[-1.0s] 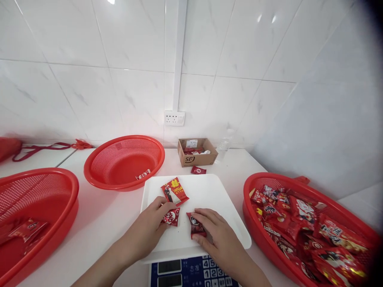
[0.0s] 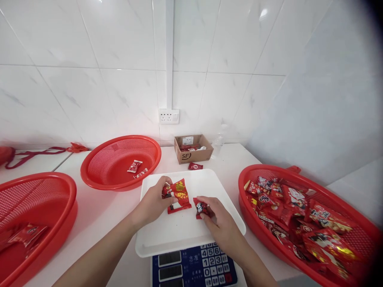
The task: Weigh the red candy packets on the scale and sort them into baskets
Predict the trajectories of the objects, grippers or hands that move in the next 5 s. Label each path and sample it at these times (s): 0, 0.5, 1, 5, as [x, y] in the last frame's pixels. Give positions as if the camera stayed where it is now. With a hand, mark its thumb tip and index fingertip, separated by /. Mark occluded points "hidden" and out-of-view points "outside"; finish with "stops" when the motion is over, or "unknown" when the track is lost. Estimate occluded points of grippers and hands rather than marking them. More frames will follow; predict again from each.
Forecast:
large red and gold snack packet: [177, 196] [187, 204] [184, 202] [124, 165]
small dark red candy packet: [203, 209] [203, 224] [201, 223] hidden
left hand: [176, 197]/[171, 189] [192, 209]/[184, 193] [195, 209]/[195, 202] [133, 192]/[136, 193]
right hand: [205, 214]/[195, 199] [197, 207]/[196, 212] [196, 206]/[194, 212] [218, 190]/[208, 166]

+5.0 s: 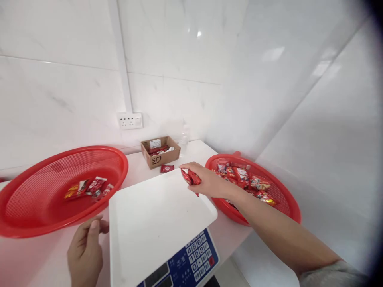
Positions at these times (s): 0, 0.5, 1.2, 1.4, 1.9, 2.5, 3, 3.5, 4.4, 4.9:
red packet with cream emblem: [189, 176] [127, 260] [126, 257] [132, 221] [134, 224] [142, 201] [134, 206] stops
large red and gold snack packet: [194, 180] [165, 212] [168, 207] [168, 207] [168, 207] [169, 207] [164, 209] stops
left hand: [95, 222]/[100, 221] [91, 224]/[98, 221] [89, 225]/[97, 222] [90, 224]/[98, 222] [137, 229]/[139, 207] [164, 222]/[162, 197] [167, 228]/[170, 204] [161, 233]/[167, 210] [154, 236]/[156, 212] [154, 239]/[155, 212]
right hand: [191, 187]/[179, 167] [173, 227]/[155, 196] [128, 262]/[120, 236] [151, 221]/[142, 205] [228, 241]/[224, 216] [172, 228]/[165, 201] [223, 179]/[219, 172] [217, 179]/[216, 176] [212, 190]/[211, 188] unknown

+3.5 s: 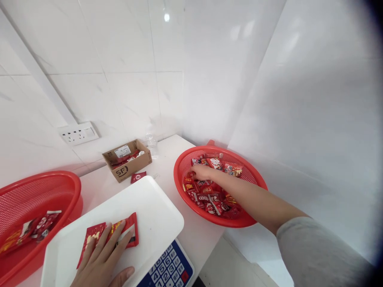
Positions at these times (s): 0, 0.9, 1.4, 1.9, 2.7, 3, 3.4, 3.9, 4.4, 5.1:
red packet with cream emblem: [92, 241] [92, 241] [92, 241] [92, 241] [92, 241] [92, 241] [92, 241] [92, 241] [90, 235] [89, 232]
large red and gold snack packet: [123, 231] [123, 231] [123, 231] [123, 231] [123, 231] [123, 231] [123, 231] [123, 231] [123, 231] [121, 248]
red candy with white dots: hidden hidden hidden hidden [135, 200] [89, 232] [89, 232] [89, 232] [92, 224] [102, 216]
small orange-red candy: hidden hidden hidden hidden [151, 195] [134, 210] [132, 227] [132, 227] [132, 227] [130, 218]
left hand: [125, 264]/[130, 233] [112, 274]/[115, 241] [111, 278]/[112, 243] outside/[93, 262] outside/[118, 250] outside/[101, 275] [93, 286]/[100, 248] [133, 254]/[136, 215] [139, 258]/[141, 218] [132, 219]/[136, 212]
right hand: [191, 177]/[190, 174] [186, 191]/[186, 188] unknown

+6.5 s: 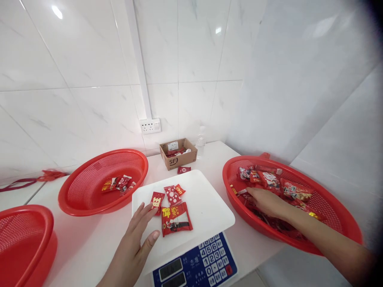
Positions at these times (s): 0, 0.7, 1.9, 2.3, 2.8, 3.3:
dark red packet with white lettering: [244, 192] [224, 189] [195, 209] [195, 209] [195, 209] [191, 212]
left hand: [154, 229]/[155, 208] [162, 232]/[164, 212] [168, 214]/[167, 198] [169, 205]/[168, 193] [178, 204]/[176, 192] [186, 230]/[180, 199]
right hand: [250, 196]/[249, 198] [226, 188]/[221, 174] [181, 191]/[178, 193] [185, 193]/[182, 193] [181, 198]/[174, 195] [188, 218]/[180, 201]

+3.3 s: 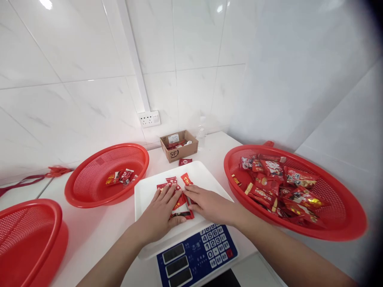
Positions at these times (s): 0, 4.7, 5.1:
small orange-red candy: hidden [240, 169] [201, 192]
left hand: [187, 218]/[181, 190] [167, 238]/[173, 213] [170, 236]/[175, 212]
right hand: [189, 207]/[181, 191] [239, 167]/[241, 166] [209, 186]/[208, 191]

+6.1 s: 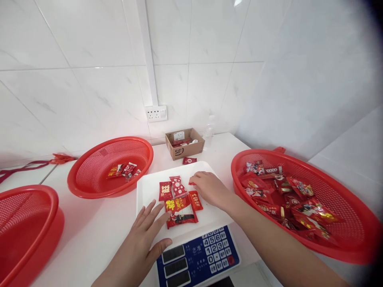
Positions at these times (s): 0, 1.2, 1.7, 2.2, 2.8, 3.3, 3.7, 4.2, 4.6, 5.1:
red packet with cream emblem: [166, 191] [166, 191] [166, 191] [166, 191] hidden hidden hidden [180, 178] [181, 174] [163, 183]
red candy with white dots: [178, 187] [178, 187] [178, 187] [178, 187] [178, 187] [178, 187] [184, 180] [186, 178] [186, 179] [188, 181]
small orange-red candy: [192, 183] [232, 194] [235, 200] [200, 205] stops
right hand: [196, 185]/[190, 185] [231, 198]/[224, 187] [235, 205]/[229, 193] [214, 202]/[207, 190] [255, 204]/[250, 192] [253, 205]/[248, 195] stops

